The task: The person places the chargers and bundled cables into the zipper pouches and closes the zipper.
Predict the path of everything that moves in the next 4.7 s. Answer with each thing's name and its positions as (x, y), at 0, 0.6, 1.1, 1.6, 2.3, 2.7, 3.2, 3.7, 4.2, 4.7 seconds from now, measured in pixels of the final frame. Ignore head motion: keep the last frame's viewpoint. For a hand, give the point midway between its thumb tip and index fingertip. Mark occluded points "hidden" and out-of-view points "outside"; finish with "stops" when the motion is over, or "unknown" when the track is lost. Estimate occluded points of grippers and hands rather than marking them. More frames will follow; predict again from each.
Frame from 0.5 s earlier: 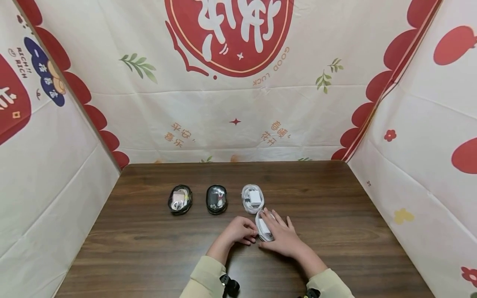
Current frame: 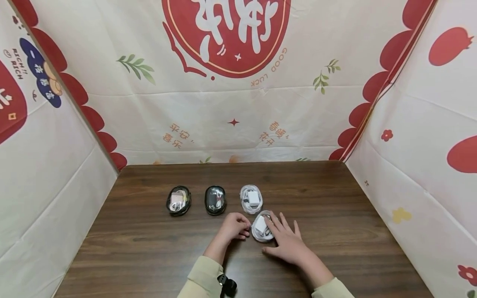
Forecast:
left hand: (258, 226) (258, 220) (256, 222) (256, 225) (258, 233) (261, 236) (255, 231) (252, 222) stops

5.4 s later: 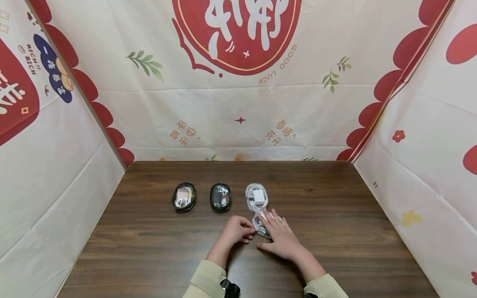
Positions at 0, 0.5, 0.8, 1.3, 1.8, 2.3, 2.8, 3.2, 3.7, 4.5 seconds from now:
white zipper pouch with clear lid: (265, 224) (265, 225) (266, 225) (268, 225) (272, 227) (282, 227) (286, 221) (290, 214) (291, 205) (291, 199)
left hand: (262, 231) (263, 233) (264, 233) (262, 230) (267, 225) (276, 225) (283, 221) (288, 215) (293, 211) (294, 214)
right hand: (265, 229) (265, 230) (266, 229) (277, 226) (286, 230) (296, 234) (301, 230) (303, 222) (304, 214) (304, 207)

